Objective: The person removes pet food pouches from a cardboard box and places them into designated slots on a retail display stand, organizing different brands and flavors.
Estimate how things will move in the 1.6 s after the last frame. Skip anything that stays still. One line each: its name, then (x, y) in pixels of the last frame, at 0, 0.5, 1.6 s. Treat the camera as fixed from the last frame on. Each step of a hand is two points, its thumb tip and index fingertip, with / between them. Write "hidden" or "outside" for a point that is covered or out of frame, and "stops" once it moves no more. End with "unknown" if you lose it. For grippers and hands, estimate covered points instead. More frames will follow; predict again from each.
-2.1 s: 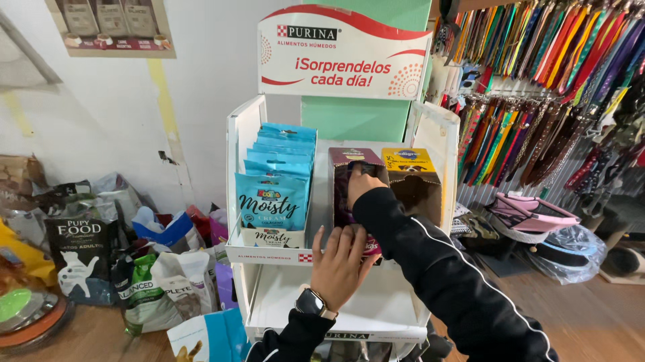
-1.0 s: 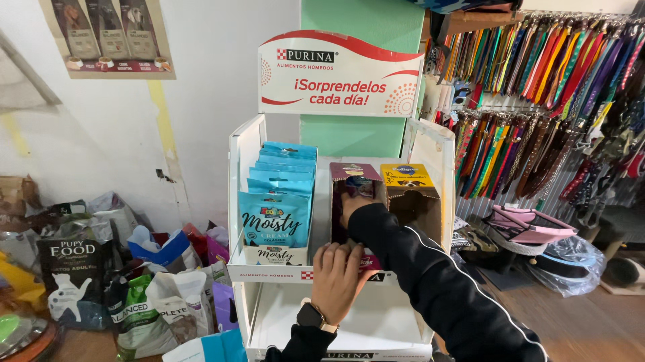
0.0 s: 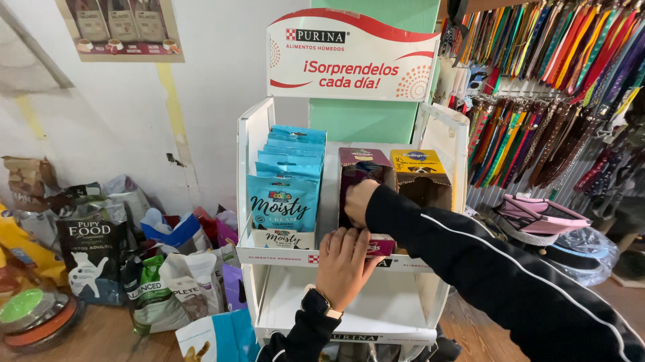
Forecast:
purple Whiskas pouch: (355, 183) (359, 193) (322, 360)
left hand: (384, 253)/(367, 232) (396, 296)/(381, 262) (283, 356)/(336, 330)
right hand: (350, 216)/(360, 213) (365, 194)/(375, 189) outside

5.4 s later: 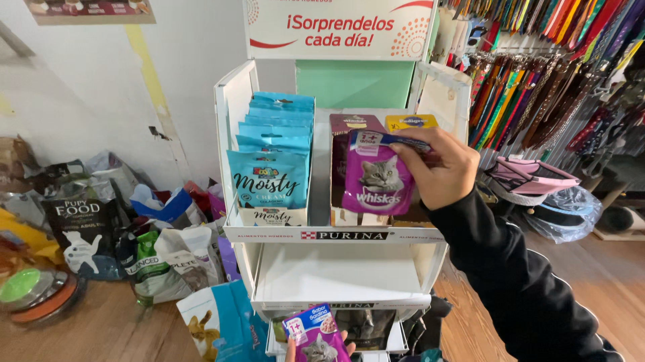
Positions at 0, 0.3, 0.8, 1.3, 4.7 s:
purple Whiskas pouch: (317, 340) outside outside hidden hidden
purple Whiskas pouch: (378, 173) (365, 261) outside outside hidden
left hand: (290, 337)/(331, 325) (298, 343)/(342, 336) (301, 356)/(333, 344) outside unknown
right hand: (398, 143)/(401, 133) (379, 223)/(375, 220) (338, 319)/(336, 312) (332, 335)/(329, 323) (344, 157)/(350, 163)

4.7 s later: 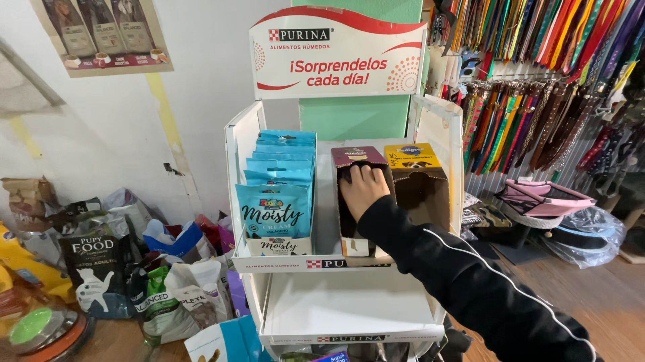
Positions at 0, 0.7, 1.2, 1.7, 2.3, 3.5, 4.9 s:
purple Whiskas pouch: hidden (384, 177) (400, 360) outside outside outside outside
right hand: (346, 180)/(351, 186) (402, 155)/(408, 153) (423, 325)/(422, 316) outside outside outside outside

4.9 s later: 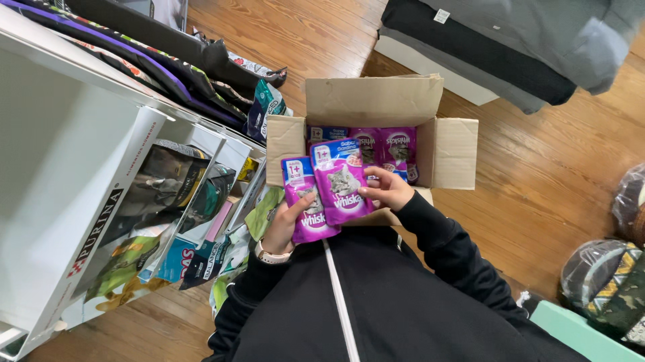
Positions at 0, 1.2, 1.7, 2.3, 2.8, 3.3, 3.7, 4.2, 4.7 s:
purple Whiskas pouch: (305, 201) (296, 189) (348, 160) (394, 160) (397, 158) (395, 156) (395, 156) (395, 156) hidden
purple Whiskas pouch: (342, 181) (362, 161) (362, 146) (362, 146) (362, 146) (362, 146) (362, 146) (362, 146) hidden
left hand: (317, 191)/(319, 186) (295, 184)/(295, 183) (353, 156)/(352, 160) (396, 161)/(394, 159) (396, 174)/(380, 176) (382, 181)/(367, 180) (388, 174)/(374, 175) (280, 197)/(280, 211) (134, 263)/(135, 261)
right hand: (360, 190)/(356, 174) (370, 162)/(384, 166) (377, 186)/(386, 186) (384, 196)/(383, 190) (384, 190)/(383, 189) (383, 191)/(380, 190) (384, 195)/(385, 188) (309, 209)/(299, 192) (190, 263)/(178, 257)

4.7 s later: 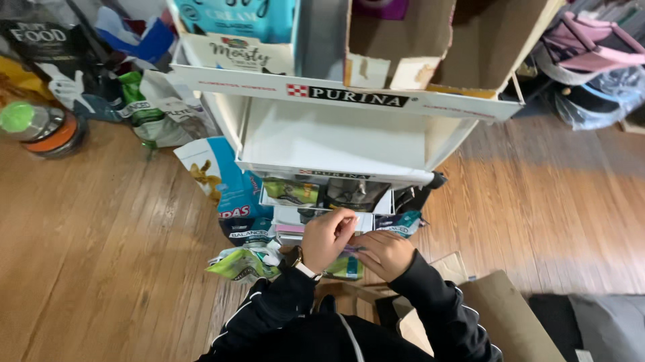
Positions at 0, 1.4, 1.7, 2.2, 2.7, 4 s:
purple Whiskas pouch: (381, 8) hidden hidden hidden outside (359, 216)
maroon Whiskas display carton: (397, 42) outside outside outside outside (404, 2)
left hand: (355, 221)/(355, 220) (417, 88)/(394, 63) (419, 94)/(390, 65) (419, 95)/(395, 59) (398, 75)/(384, 58) (262, 180)/(356, 173)
right hand: (354, 254)/(352, 243) outside outside (363, 12)/outside outside (371, 191)/(367, 179)

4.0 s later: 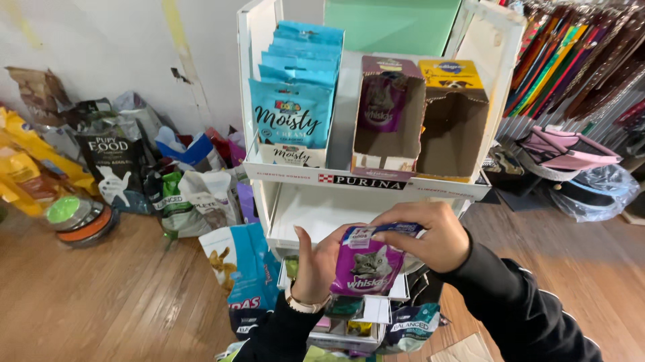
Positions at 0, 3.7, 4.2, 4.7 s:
purple Whiskas pouch: (371, 260) hidden hidden (342, 325)
maroon Whiskas display carton: (388, 119) (393, 97) (391, 122) (395, 119)
right hand: (378, 233)/(375, 225) (366, 129)/(370, 131) (361, 154)/(365, 157) (372, 235)/(365, 223)

